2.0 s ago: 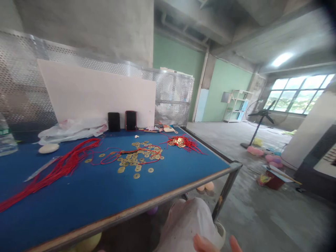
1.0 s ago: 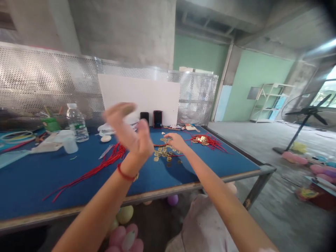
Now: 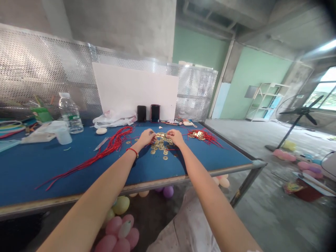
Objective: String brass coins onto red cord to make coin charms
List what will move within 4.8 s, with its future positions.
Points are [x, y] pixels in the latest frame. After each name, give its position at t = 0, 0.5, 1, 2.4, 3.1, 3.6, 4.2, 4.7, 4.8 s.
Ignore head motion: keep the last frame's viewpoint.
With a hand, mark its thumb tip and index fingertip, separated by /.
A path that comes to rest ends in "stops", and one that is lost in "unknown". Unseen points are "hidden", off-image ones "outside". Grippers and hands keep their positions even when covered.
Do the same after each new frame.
left hand: [155, 134]/[155, 135] [158, 139]/[156, 140] [162, 135]/[162, 136] [155, 128]/[156, 129] [162, 134]/[164, 134] [164, 134]/[166, 134] [163, 131]/[161, 133] [161, 128]/[156, 133] [160, 128]/[155, 132]

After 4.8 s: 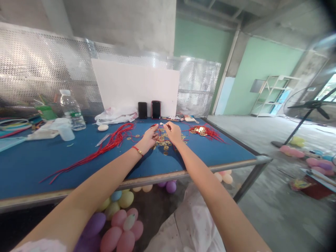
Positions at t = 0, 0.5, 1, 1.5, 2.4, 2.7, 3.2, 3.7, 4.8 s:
left hand: [160, 123]/[155, 128] [159, 125]/[156, 128] [164, 128]/[162, 129] [163, 129]/[161, 128] [164, 129]/[162, 128] [165, 127]/[163, 129] [165, 126]/[163, 129] [165, 128]/[162, 130] [163, 126]/[159, 127]

